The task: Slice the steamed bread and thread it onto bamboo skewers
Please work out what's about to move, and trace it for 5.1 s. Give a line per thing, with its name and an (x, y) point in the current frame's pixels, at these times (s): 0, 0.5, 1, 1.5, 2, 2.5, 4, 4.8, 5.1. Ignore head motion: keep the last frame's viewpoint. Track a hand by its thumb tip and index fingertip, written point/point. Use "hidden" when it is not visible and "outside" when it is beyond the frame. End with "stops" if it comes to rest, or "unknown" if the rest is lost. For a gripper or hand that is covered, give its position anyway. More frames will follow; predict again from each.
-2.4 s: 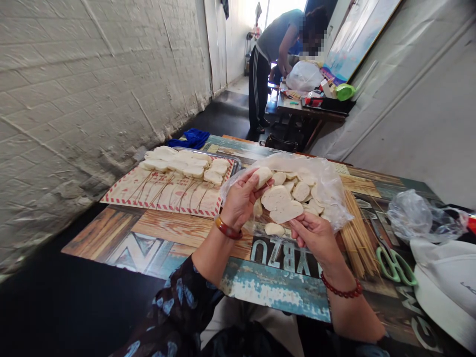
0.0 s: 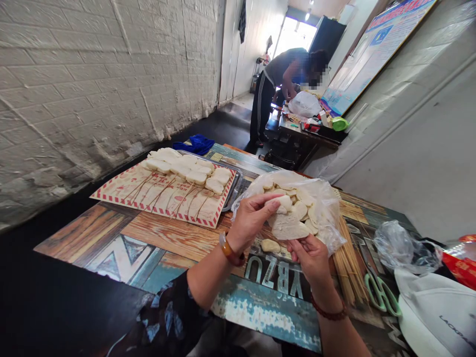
bamboo skewer with bread slices: (289, 227) (289, 227) (289, 228) (284, 222) (278, 219) (275, 222) (214, 184) (221, 180) (221, 180)
small steamed bread slice: (281, 204) (281, 204) (282, 206) (278, 198) (271, 194) (270, 196) (217, 170) (227, 169) (227, 169)
left hand: (281, 203)/(284, 196) (282, 203)/(285, 198) (285, 204)/(287, 200) (285, 202)/(285, 199) (281, 198)/(278, 196) (283, 199)/(278, 199) (285, 217)/(286, 222) (285, 213)/(285, 217) (286, 208)/(284, 209)
right hand: (289, 237)/(288, 242) (288, 238)/(287, 243) (287, 238)/(286, 244) (286, 237)/(284, 242) (278, 243)/(278, 250) (275, 244)/(277, 252) (201, 186)/(210, 193) (235, 191)/(232, 197) (319, 218)/(310, 221)

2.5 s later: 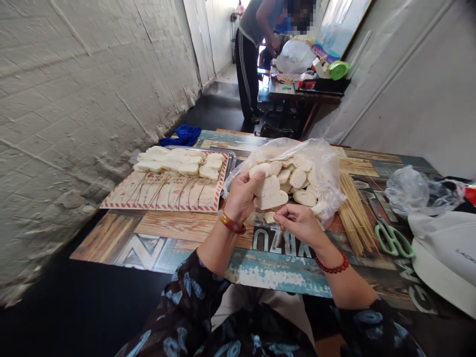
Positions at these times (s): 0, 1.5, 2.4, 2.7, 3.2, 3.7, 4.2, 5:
bamboo skewer with bread slices: (271, 195) (205, 172) (213, 167) stops
small steamed bread slice: (260, 172) (203, 158) (216, 155) stops
thin bamboo skewer: hidden hidden hidden hidden hidden (369, 199) (361, 194) (284, 206)
left hand: (269, 171)/(268, 172) (280, 189)/(283, 193) (280, 185)/(282, 188) (279, 179)/(278, 181) (288, 182)/(287, 182) (283, 183)/(284, 183) (279, 180)/(278, 183) (283, 180)/(282, 182)
right hand: (273, 216)/(278, 223) (190, 177)/(200, 182) (215, 174)/(216, 180) (310, 183)/(304, 187) (364, 193)/(353, 194) (366, 200)/(361, 200) (355, 188)/(354, 187) (281, 216)/(280, 211)

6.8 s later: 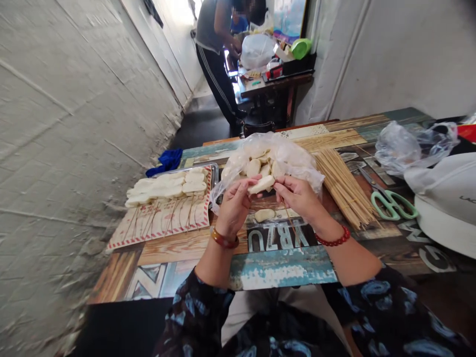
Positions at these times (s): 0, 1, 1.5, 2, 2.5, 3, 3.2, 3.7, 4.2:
thin bamboo skewer: (281, 191) (281, 196) (268, 214) (266, 215) (266, 215) (267, 214) (266, 213) stops
long oval steamed bread slice: (261, 184) (247, 184) (237, 184) stops
left hand: (250, 183)/(257, 185) (249, 184)/(248, 178) (237, 178)/(239, 177) (236, 178)/(240, 179) (236, 177)/(240, 179) (237, 179)/(242, 179) (238, 179)/(241, 179) (242, 181)/(246, 179) (223, 177)/(234, 170)
right hand: (272, 184)/(270, 190) (272, 196)/(263, 191) (261, 213)/(256, 216) (261, 215)/(255, 217) (260, 216)/(255, 218) (261, 214)/(255, 217) stops

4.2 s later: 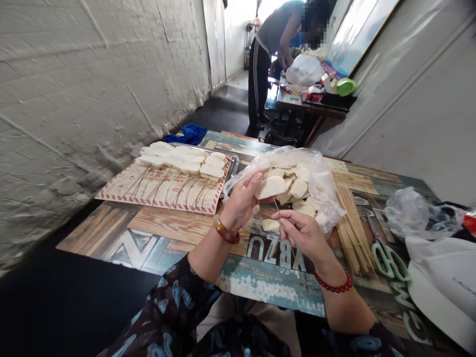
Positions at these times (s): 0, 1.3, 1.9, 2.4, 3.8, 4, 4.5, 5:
thin bamboo skewer: (282, 220) (287, 232) (289, 233) (287, 231) (350, 205) (350, 203) (333, 202) (331, 206)
long oval steamed bread slice: (270, 187) (279, 200) (283, 205) (281, 200) (358, 176) (355, 175) (333, 176) (330, 181)
left hand: (265, 174)/(269, 171) (282, 198)/(290, 192) (288, 204)/(291, 198) (283, 193)/(288, 188) (290, 189)/(285, 186) (296, 186)/(294, 184) (308, 181)/(303, 179) unknown
right hand: (278, 220)/(270, 220) (282, 226)/(276, 233) (282, 224)/(279, 240) (280, 219)/(273, 223) (347, 200)/(338, 195) (348, 199)/(335, 195) (332, 198)/(318, 197) (331, 203)/(318, 205)

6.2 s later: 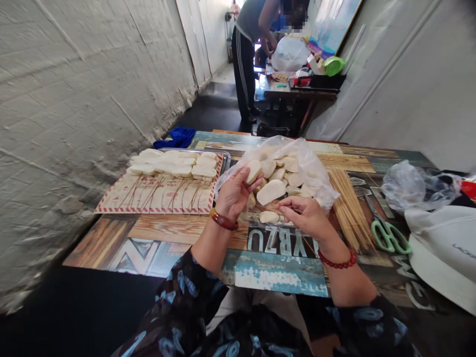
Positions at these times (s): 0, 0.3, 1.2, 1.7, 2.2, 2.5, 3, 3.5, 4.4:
thin bamboo skewer: (278, 205) (279, 206) (280, 206) (279, 205) (280, 204) (282, 204) (284, 208) (288, 212) (288, 213)
long oval steamed bread slice: (271, 191) (271, 192) (272, 191) (271, 192) (273, 191) (275, 191) (280, 194) (287, 199) (286, 199)
oval steamed bread slice: (252, 172) (254, 173) (258, 174) (261, 174) (261, 175) (259, 176) (264, 178) (270, 184) (269, 184)
left hand: (251, 168)/(250, 166) (253, 169)/(252, 168) (261, 170)/(256, 168) (263, 173)/(259, 169) (261, 173)/(260, 161) (259, 172)/(264, 167) (267, 178)/(270, 175) (274, 185)/(277, 180) (271, 184)/(275, 177)
right hand: (278, 209)/(273, 211) (277, 211)/(273, 212) (278, 210)/(274, 212) (277, 207)/(274, 211) (278, 206)/(273, 209) (280, 208)/(276, 208) (281, 209)/(275, 210) (284, 207)/(281, 216) (282, 208)/(281, 218)

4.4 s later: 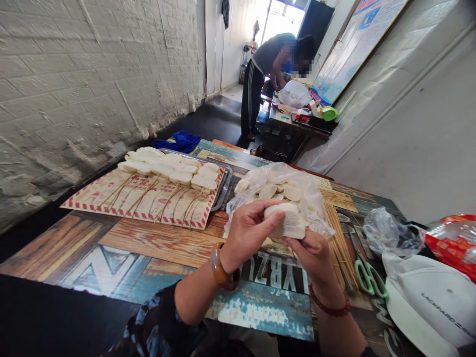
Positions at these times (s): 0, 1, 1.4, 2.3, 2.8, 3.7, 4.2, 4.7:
thin bamboo skewer: (290, 243) (290, 242) (290, 243) (292, 247) (277, 235) (331, 230) (319, 230) (317, 226)
long oval steamed bread slice: (289, 228) (288, 228) (289, 229) (287, 228) (274, 216) (335, 207) (319, 207) (317, 209)
oval steamed bread slice: (282, 212) (281, 213) (283, 214) (284, 211) (275, 200) (339, 186) (319, 187) (316, 190)
left hand: (285, 214)/(288, 206) (283, 213)/(286, 205) (286, 215)/(288, 208) (289, 214)/(285, 194) (281, 201)/(279, 198) (288, 222)/(289, 216) (297, 228)/(298, 221) (285, 210)/(281, 204)
right hand: (285, 236)/(281, 247) (287, 236)/(284, 252) (286, 236)/(283, 245) (282, 239)/(280, 242) (275, 234)/(270, 238) (328, 223)/(320, 222) (317, 228)/(310, 225) (314, 229)/(307, 226)

